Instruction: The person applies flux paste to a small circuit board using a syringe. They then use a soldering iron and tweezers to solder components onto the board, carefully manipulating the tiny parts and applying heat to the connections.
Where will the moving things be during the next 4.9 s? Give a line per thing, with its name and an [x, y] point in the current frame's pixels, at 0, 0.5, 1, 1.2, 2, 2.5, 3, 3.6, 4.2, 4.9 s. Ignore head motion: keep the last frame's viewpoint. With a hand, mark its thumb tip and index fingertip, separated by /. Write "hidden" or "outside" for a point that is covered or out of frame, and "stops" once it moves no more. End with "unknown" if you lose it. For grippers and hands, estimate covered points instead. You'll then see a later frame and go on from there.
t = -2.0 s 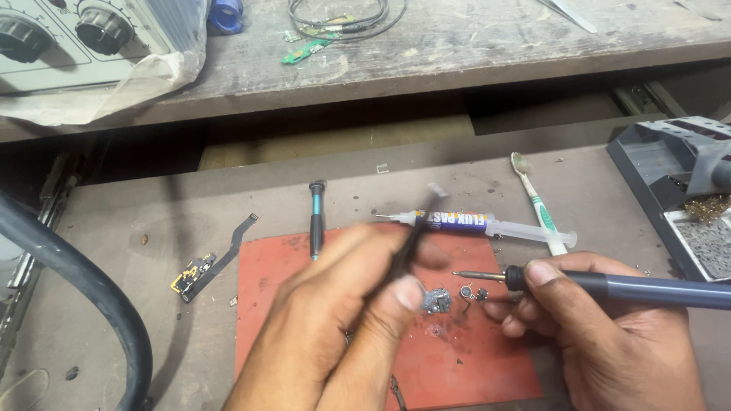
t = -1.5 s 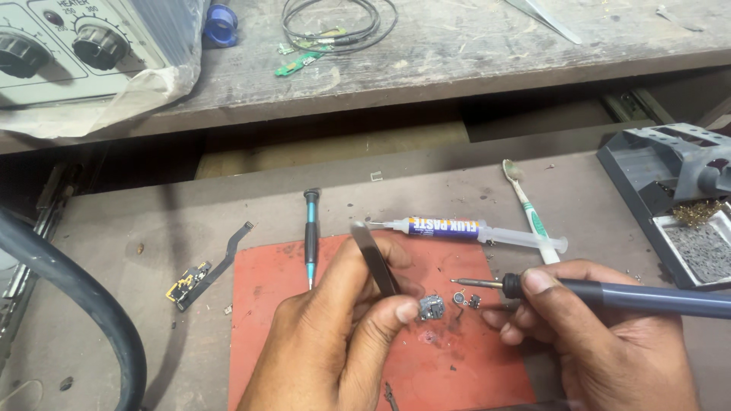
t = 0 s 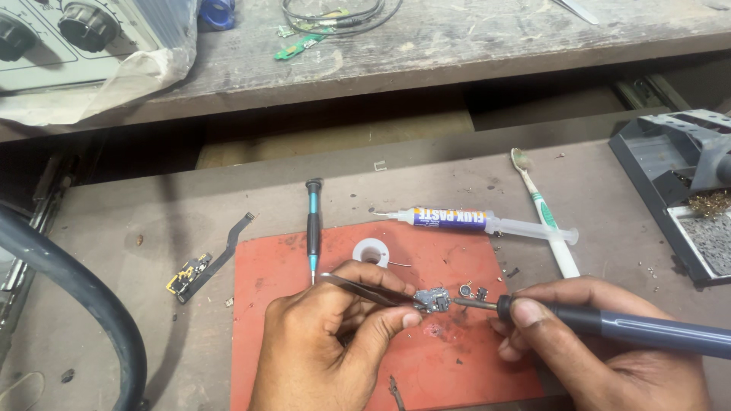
blue-handled soldering iron: [601, 324] [589, 330] [583, 344] [579, 360] [564, 366] [569, 363] [571, 342] [570, 343] [566, 358] [564, 364]
right hand: [522, 311]/[526, 311] [511, 316]/[514, 314] [504, 339]/[510, 314] [501, 349]/[507, 316] [487, 354]/[489, 322] [493, 345]/[501, 313] [491, 336]/[498, 315] [491, 335]/[498, 317] [491, 346]/[498, 327] [492, 347]/[497, 327]

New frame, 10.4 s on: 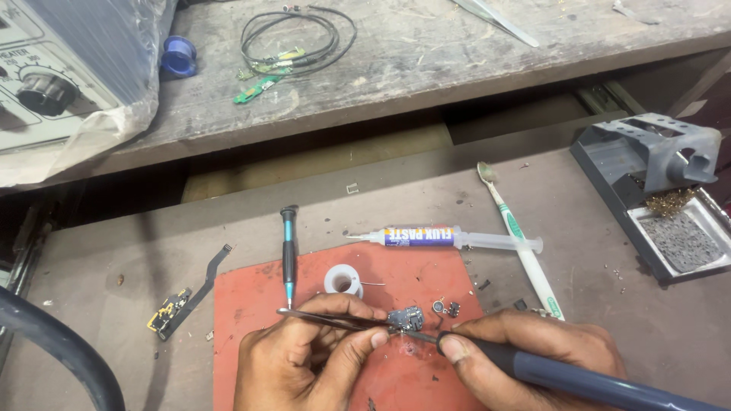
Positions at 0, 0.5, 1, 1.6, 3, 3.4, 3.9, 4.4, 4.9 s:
blue-handled soldering iron: [543, 372] [545, 369] [543, 367] [531, 359] stops
small blue circuit board: [405, 319] [405, 321] [404, 322] [393, 326] [396, 323] stops

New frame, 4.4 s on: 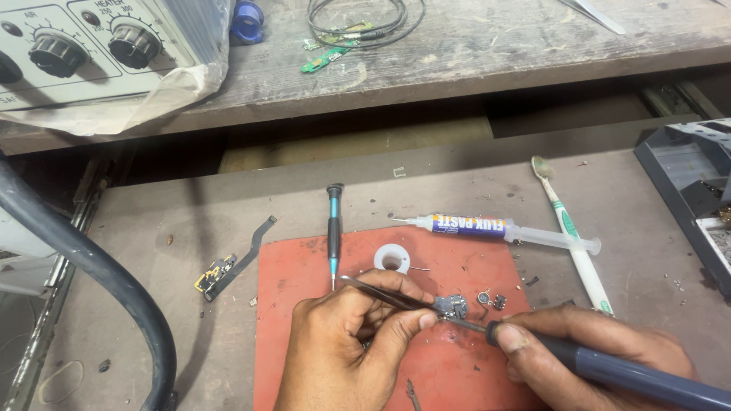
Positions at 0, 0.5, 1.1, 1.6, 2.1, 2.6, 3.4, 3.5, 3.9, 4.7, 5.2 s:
black metal tweezers: [389, 296] [391, 295] [388, 298] [390, 297] [388, 299] [390, 300] [395, 311] stops
left hand: [420, 311]/[418, 301] [421, 312]/[416, 303] [418, 313]/[417, 295] [418, 314]/[416, 304] [417, 314]/[415, 301] [422, 315]/[416, 298] [430, 322]/[419, 302] stops

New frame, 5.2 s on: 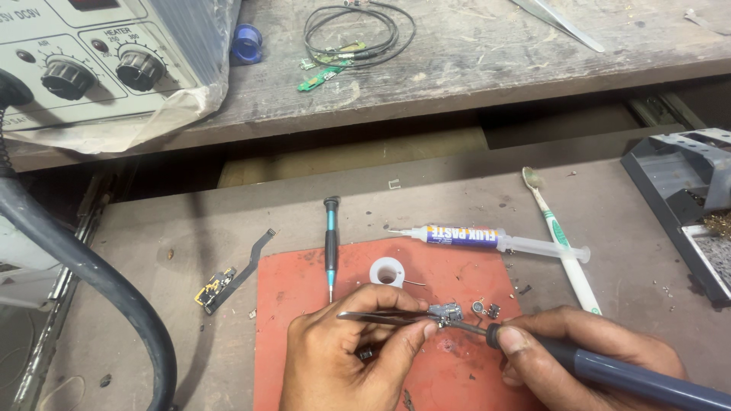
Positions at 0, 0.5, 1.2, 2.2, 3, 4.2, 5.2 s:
black metal tweezers: [387, 319] [387, 317] [385, 316] [274, 342] [251, 340] [263, 318] [267, 325]
blue-handled soldering iron: [586, 364] [586, 364] [586, 364] [508, 361] [463, 357] [472, 355] [474, 362]
small blue circuit board: [444, 312] [444, 312] [443, 313] [383, 327] stops
left hand: [424, 328]/[417, 317] [424, 325]/[417, 314] [421, 327]/[415, 314] [317, 340]/[310, 328] [285, 345]/[278, 322] [298, 328]/[298, 323] [293, 329]/[308, 334]
right hand: [513, 346]/[517, 337] [513, 345]/[517, 336] [515, 345]/[519, 336] [432, 346]/[436, 335] [380, 342]/[390, 337] [389, 349]/[399, 337] [383, 348]/[394, 338]

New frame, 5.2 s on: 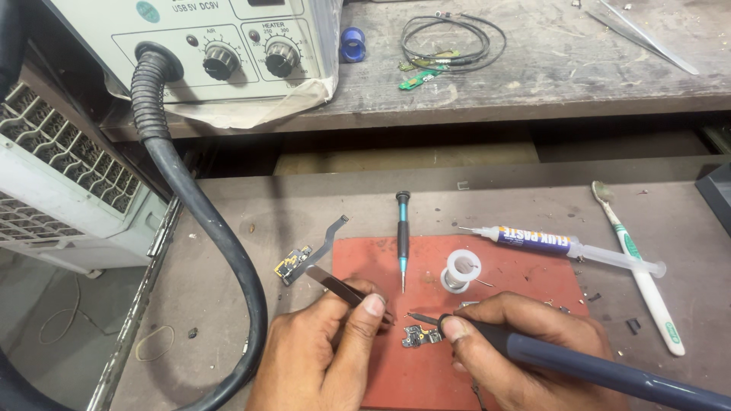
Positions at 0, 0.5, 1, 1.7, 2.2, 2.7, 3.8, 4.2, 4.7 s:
black metal tweezers: [347, 293] [344, 293] [360, 270] [341, 246] [417, 297] [457, 305] [483, 315] [452, 313] [444, 314]
blue-handled soldering iron: [546, 356] [548, 357] [550, 357] [554, 358] [635, 366] [677, 373] [675, 380] [671, 380] [636, 383]
small blue circuit board: [468, 304] [468, 304] [468, 304] [468, 304] [468, 304] [521, 311] [525, 311] [515, 312] [510, 310]
left hand: [374, 299]/[382, 308] [368, 296]/[373, 299] [379, 282]/[385, 280] [365, 271]/[367, 275] [450, 319]/[452, 297] [486, 320]/[494, 302] [501, 324]/[506, 308] [476, 320]/[481, 311] [462, 325]/[469, 315]
right hand: [452, 332]/[461, 325] [454, 334]/[462, 328] [454, 334]/[462, 327] [463, 337]/[468, 330] [554, 333]/[553, 328] [593, 333]/[595, 323] [587, 354]/[593, 328] [584, 356]/[591, 331] [543, 360]/[554, 332]

